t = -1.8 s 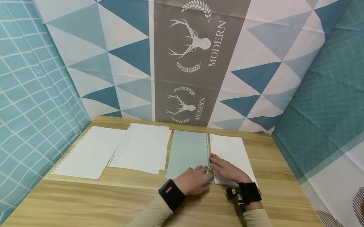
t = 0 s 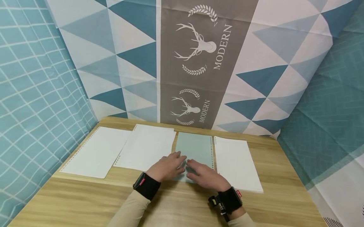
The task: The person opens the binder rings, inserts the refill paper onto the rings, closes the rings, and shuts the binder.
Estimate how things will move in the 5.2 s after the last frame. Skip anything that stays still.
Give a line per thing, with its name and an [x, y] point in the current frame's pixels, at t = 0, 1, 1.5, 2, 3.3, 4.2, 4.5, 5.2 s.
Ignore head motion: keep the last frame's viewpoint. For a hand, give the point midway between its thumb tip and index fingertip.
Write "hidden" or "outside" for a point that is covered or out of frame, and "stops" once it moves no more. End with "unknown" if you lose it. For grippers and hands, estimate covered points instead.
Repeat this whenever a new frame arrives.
white punched refill sheet: [146, 147] [146, 147] [146, 147] [149, 148] [147, 147] [148, 147] [150, 147] [154, 144]
left hand: [183, 165] [140, 144] [141, 149] [144, 156] [143, 159] [147, 160] [151, 161] [156, 155]
right hand: [182, 168] [158, 162] [160, 167] [159, 166] [159, 157] [158, 158] [159, 158] [164, 156]

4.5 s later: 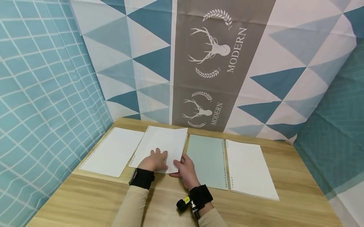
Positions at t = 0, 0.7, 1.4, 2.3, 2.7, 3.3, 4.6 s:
white punched refill sheet: [163, 148] [167, 145] [171, 143] [187, 139] [195, 136] [204, 135] [228, 144]
left hand: [163, 161] [169, 156] [172, 148] [175, 142] [178, 140] unknown
right hand: [171, 159] [176, 157] [179, 155] [197, 151] [206, 149] [218, 147] [246, 158]

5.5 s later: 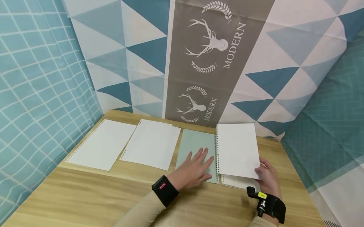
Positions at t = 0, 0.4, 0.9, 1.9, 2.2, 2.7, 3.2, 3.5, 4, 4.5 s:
white punched refill sheet: [238, 149] [238, 154] [241, 154] [241, 156] stops
left hand: [210, 168] [213, 172] [212, 173] [211, 174] [212, 176] [213, 179] [212, 180] [212, 179] [216, 187] [217, 191]
right hand: [255, 165] [257, 168] [260, 169] [261, 169] [262, 169] [262, 170] stops

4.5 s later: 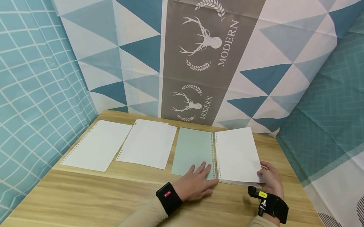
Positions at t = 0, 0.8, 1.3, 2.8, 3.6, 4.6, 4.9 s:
left hand: [214, 188] [217, 186] [217, 186] [213, 184] [207, 180] [190, 160] [180, 154]
right hand: [257, 168] [257, 168] [258, 168] [257, 170] [258, 167] [252, 157] [236, 151]

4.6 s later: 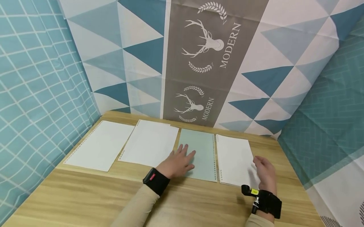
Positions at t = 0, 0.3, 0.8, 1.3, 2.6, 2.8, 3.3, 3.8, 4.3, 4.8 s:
left hand: [192, 160] [182, 155] [174, 153] [171, 154] [170, 155] [168, 154] [166, 148] [165, 148] [167, 153] [166, 155]
right hand: [254, 158] [238, 153] [227, 147] [222, 145] [185, 152] [178, 156] [172, 155] [171, 152] [164, 158] [163, 159]

